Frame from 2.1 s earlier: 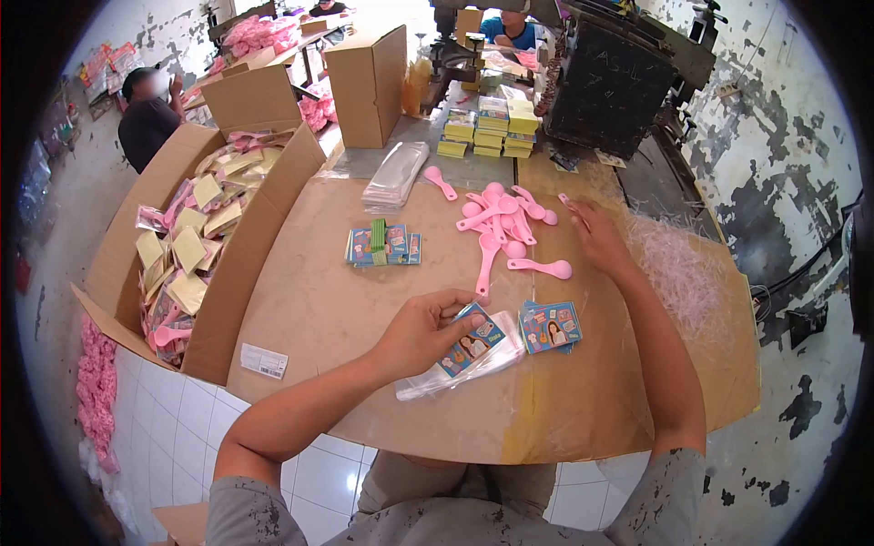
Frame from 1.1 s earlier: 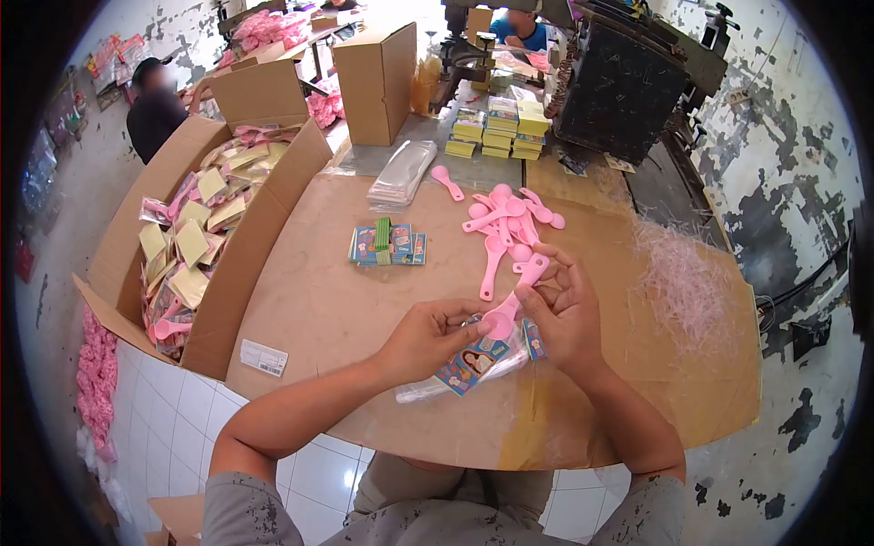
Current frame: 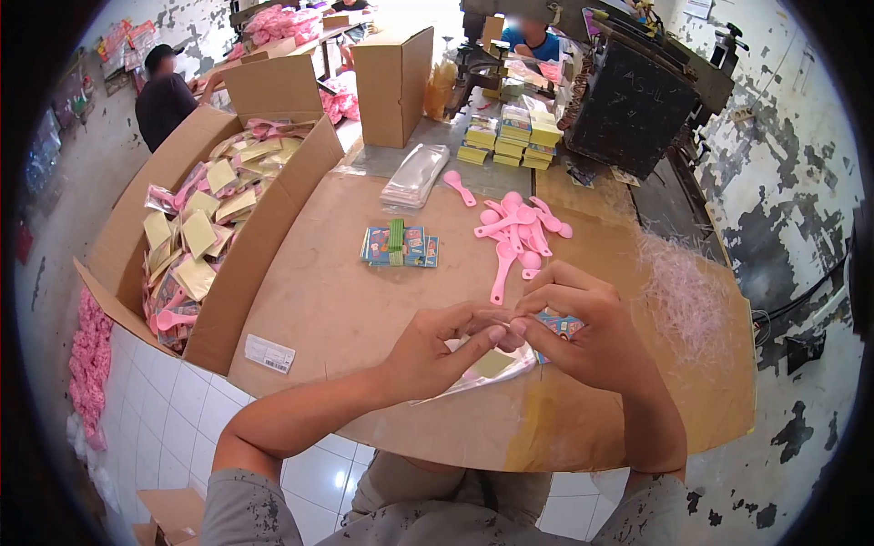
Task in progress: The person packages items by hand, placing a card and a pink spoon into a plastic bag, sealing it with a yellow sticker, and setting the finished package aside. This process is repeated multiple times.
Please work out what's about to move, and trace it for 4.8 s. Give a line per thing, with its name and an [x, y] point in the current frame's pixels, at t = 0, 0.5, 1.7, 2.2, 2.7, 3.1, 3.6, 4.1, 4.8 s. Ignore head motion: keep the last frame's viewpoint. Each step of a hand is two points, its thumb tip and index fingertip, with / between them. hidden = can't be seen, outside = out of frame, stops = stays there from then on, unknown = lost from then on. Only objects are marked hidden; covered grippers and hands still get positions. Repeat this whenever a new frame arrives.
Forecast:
blue picture card with yellow back: [490, 363] [477, 375] [476, 381] [481, 356] [491, 352] [507, 350] [510, 353] [511, 351] [362, 159]
pink plastic spoon: [503, 349] hidden hidden hidden [497, 347] [503, 351] [505, 354] [506, 355] [397, 148]
clear plastic bag: [492, 355] [478, 368] [477, 374] [481, 350] [491, 348] [507, 348] [510, 351] [511, 351] [365, 156]
left hand: [499, 338]/[516, 315] [490, 339]/[495, 302] [498, 337]/[510, 303] [486, 306]/[495, 282] [493, 308]/[505, 300] [492, 319]/[498, 310] [482, 326]/[501, 317] [492, 324]/[500, 315] [361, 196]/[369, 182]
right hand: [522, 327]/[525, 317] [504, 318]/[507, 298] [581, 276]/[587, 271] [710, 300]/[714, 280] [514, 336]/[510, 302] [533, 325]/[524, 314] [542, 327]/[530, 319] [536, 325]/[529, 301] [563, 310]/[557, 284]

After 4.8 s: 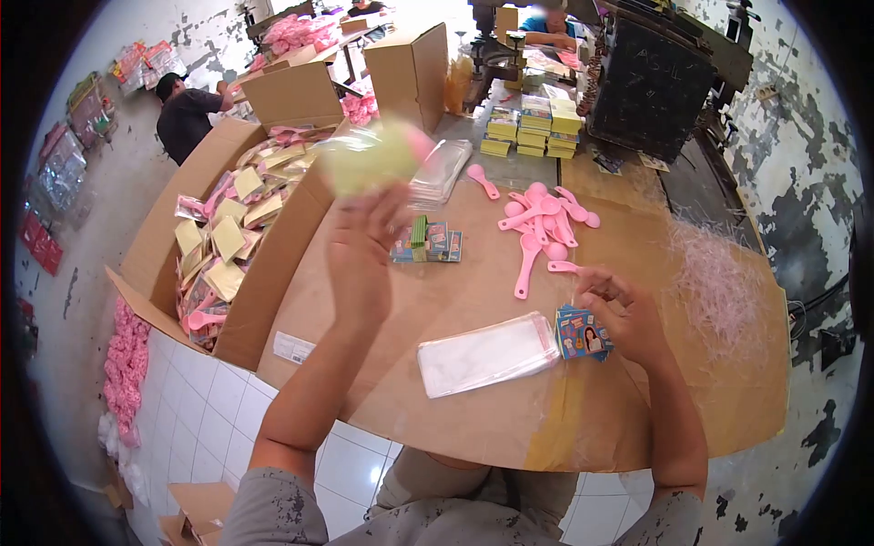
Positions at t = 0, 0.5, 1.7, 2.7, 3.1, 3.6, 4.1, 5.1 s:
blue picture card with yellow back: [584, 333] [585, 329] [576, 289] [502, 353] [505, 353] [502, 364] [488, 378] [454, 357]
pink plastic spoon: [569, 268] [569, 268] hidden [582, 275] [569, 304] [540, 320] [521, 376] [485, 378]
clear plastic bag: [488, 352] [496, 352] [493, 345] [497, 356] [498, 358] [496, 369] [510, 366] [494, 358]
left hand: [370, 194]/[379, 180] [505, 338]/[507, 314] [500, 298]/[507, 304] [516, 327]/[523, 319] [518, 331]/[524, 320] [521, 333]/[531, 326] [521, 337]/[538, 310] [500, 323]/[518, 298]
right hand: [586, 303]/[579, 275] [603, 327]/[605, 309] [590, 291]/[588, 271] [588, 281]/[585, 266] [581, 293]/[586, 249] [557, 315]/[568, 272] [557, 354]/[554, 345] [533, 304]/[529, 287]

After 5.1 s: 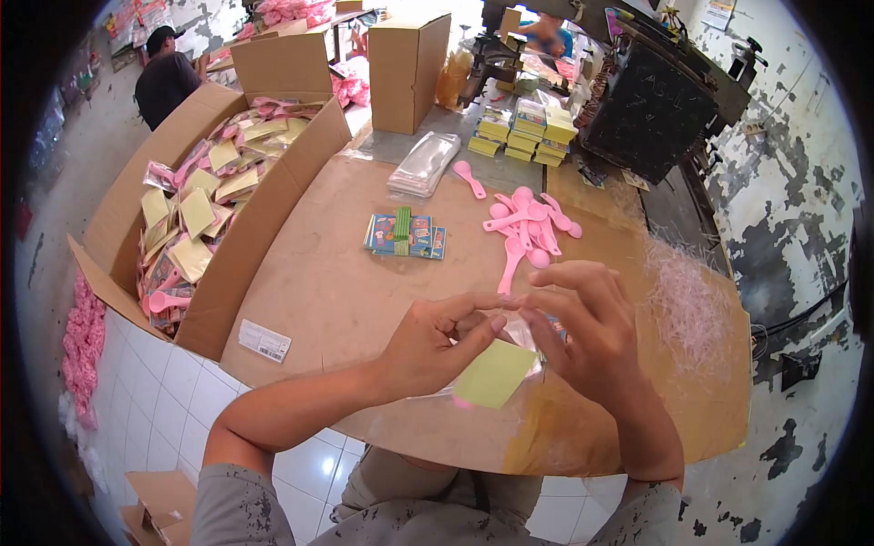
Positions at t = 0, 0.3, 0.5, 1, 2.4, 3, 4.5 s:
blue picture card with yellow back: [494, 374] [491, 376] [496, 374] [500, 365] [505, 354] [509, 329] [258, 143]
pink plastic spoon: [478, 385] [483, 380] [487, 377] [495, 370] [495, 366] [501, 345] [249, 153]
clear plastic bag: [494, 366] [491, 372] [498, 366] [501, 361] [505, 354] [509, 332] [255, 146]
blue picture card with yellow back: [569, 342] [569, 342] [569, 342] [569, 342] [569, 342] hidden [545, 341]
clear plastic bag: hidden hidden hidden hidden hidden [479, 374] [481, 351]
left hand: [495, 329]/[514, 305] [496, 347]/[512, 311] [498, 345]/[516, 309] [504, 329]/[518, 296] [497, 326]/[508, 318] [505, 306]/[511, 284] [492, 314]/[495, 306]
right hand: [535, 313]/[536, 296] [520, 328]/[527, 308] [586, 291]/[595, 282] [721, 318]/[726, 295] [556, 334]/[544, 324] [540, 343]/[533, 316] [555, 333]/[550, 318]

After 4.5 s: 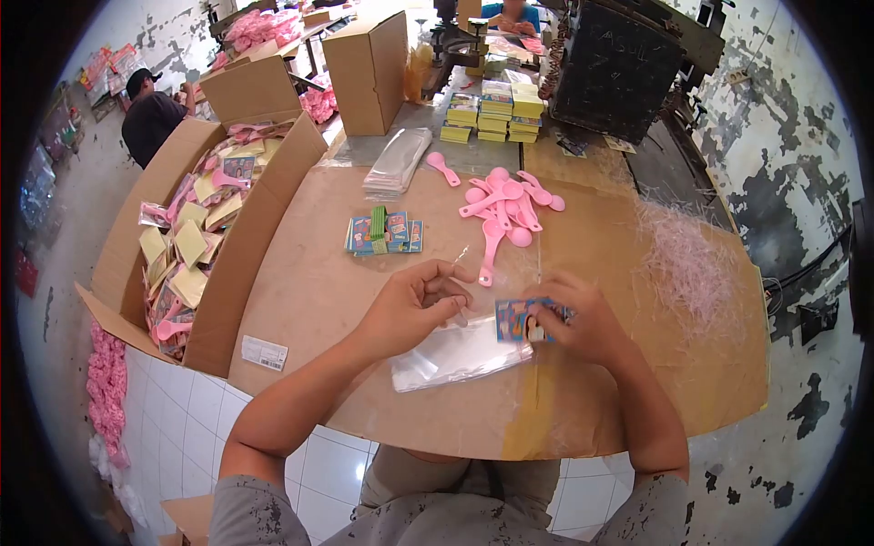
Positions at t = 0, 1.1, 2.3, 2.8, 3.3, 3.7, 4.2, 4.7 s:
blue picture card with yellow back: [527, 321] [466, 331] [458, 343] [456, 363] [436, 394] [468, 366] [450, 372] [458, 360]
pink plastic spoon: [492, 201] [492, 201] [516, 284] [461, 356] [450, 392] [448, 387] [447, 382] [459, 373]
clear plastic bag: [457, 337] [459, 342] [452, 347] [451, 360] [440, 388] [468, 358] [451, 366] [458, 357]
left hand: [466, 299]/[470, 291] [480, 313]/[486, 305] [474, 305]/[485, 289] [481, 325]/[500, 309] [476, 341]/[504, 309] [478, 347]/[504, 297] [472, 337]/[481, 289] [469, 317]/[482, 276]
right hand: [538, 311]/[530, 296] [512, 315]/[501, 303] [556, 252]/[547, 249] [509, 316]/[501, 303] [495, 346]/[489, 339] [504, 296]/[497, 280] [490, 307]/[486, 285] [696, 250]/[691, 238]

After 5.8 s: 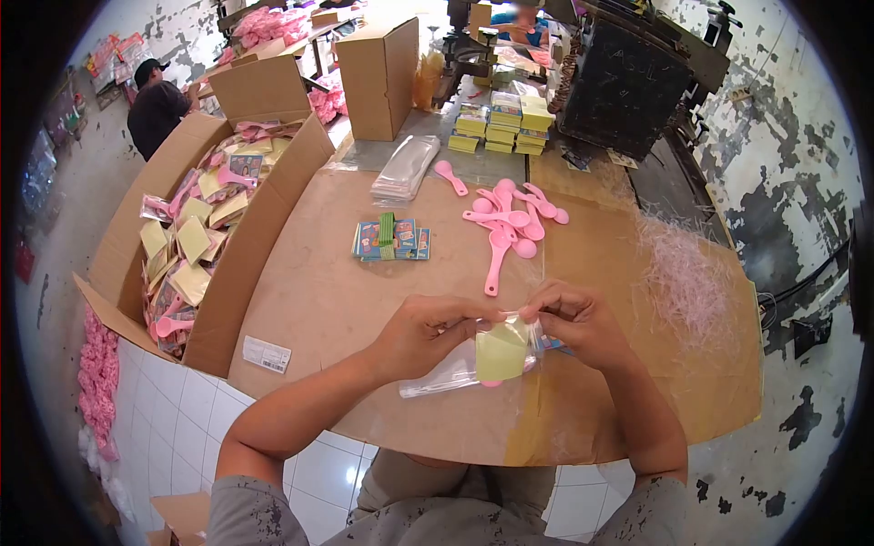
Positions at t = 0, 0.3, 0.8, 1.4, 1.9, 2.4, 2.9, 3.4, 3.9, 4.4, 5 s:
blue picture card with yellow back: [501, 349] [502, 350] [501, 331] [272, 134] [278, 152] stops
pink plastic spoon: [496, 359] [495, 360] [499, 343] [345, 253] [235, 181] stops
clear plastic bag: [503, 348] [502, 350] [501, 333] [269, 135] [263, 163] stops
blue picture card with yellow back: [552, 340] [552, 340] [552, 340] [552, 340] [567, 326] [556, 319] [568, 289] [536, 316] [533, 318] [537, 313] [506, 353]
clear plastic bag: hidden hidden hidden [459, 356] [467, 354] [466, 345] [463, 348] [463, 355] [462, 351] [464, 355] [480, 360]
left hand: [479, 327]/[497, 309] [482, 334]/[501, 314] [482, 311]/[496, 288] [410, 231]/[403, 205] [473, 331]/[471, 316] [476, 309]/[483, 288] [476, 307]/[478, 294] [486, 331]/[489, 324] [482, 310]/[484, 312] [488, 325]/[491, 322] [491, 344]/[497, 334]
right hand: [533, 323]/[524, 316] [535, 324]/[525, 319] [526, 330]/[520, 309] [579, 306]/[576, 280] [585, 313]/[587, 301] [568, 306]/[565, 293] [590, 279]/[590, 266] [562, 306]/[560, 292] [562, 307]/[560, 293] [564, 302]/[563, 290] [529, 338]/[526, 325]

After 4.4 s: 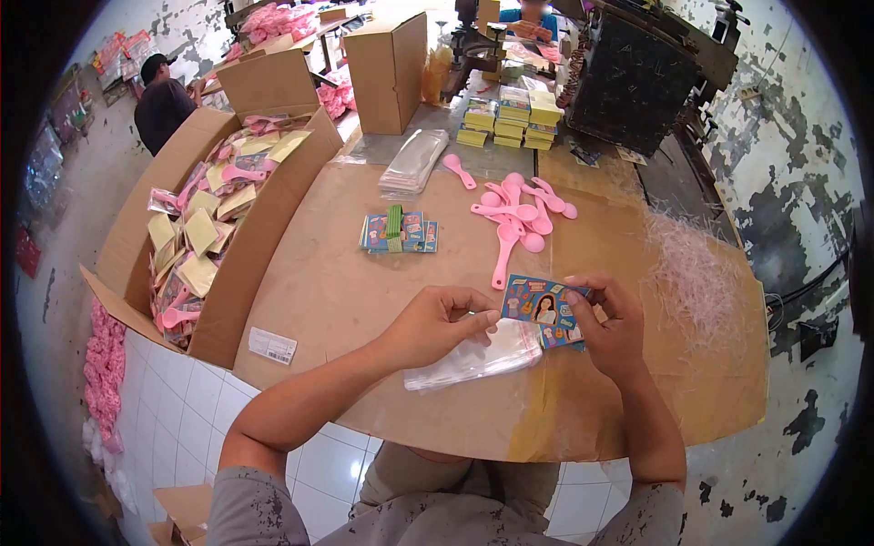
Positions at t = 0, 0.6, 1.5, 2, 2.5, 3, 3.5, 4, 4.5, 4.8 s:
blue picture card with yellow back: [542, 302] [511, 343] [460, 326] [483, 336] [494, 349] [482, 353] [467, 360] [471, 355] [482, 334] [489, 333]
pink plastic spoon: [503, 255] [503, 255] [532, 254] [509, 298] [509, 347] [510, 331] [496, 330] [501, 331] [497, 310] [502, 303]
clear plastic bag: [470, 347] [486, 353] [459, 335] [478, 343] [487, 344] [487, 345] [474, 353] [476, 348] [483, 332] [489, 330]
left hand: [495, 318]/[498, 315] [498, 337]/[503, 327] [487, 311]/[495, 282] [492, 312]/[504, 301] [496, 320]/[505, 276] [495, 331]/[510, 300] [489, 321]/[497, 280] [490, 320]/[499, 276] [480, 299]/[493, 292] [477, 290]/[493, 288]
right hand: [571, 295]/[570, 283] [535, 332]/[533, 318] [528, 246]/[533, 207] [521, 279]/[530, 243] [536, 311]/[524, 306] [519, 315]/[519, 302] [509, 300]/[509, 279] [597, 261]/[597, 263] [723, 290]/[718, 263] [708, 278]/[709, 257]

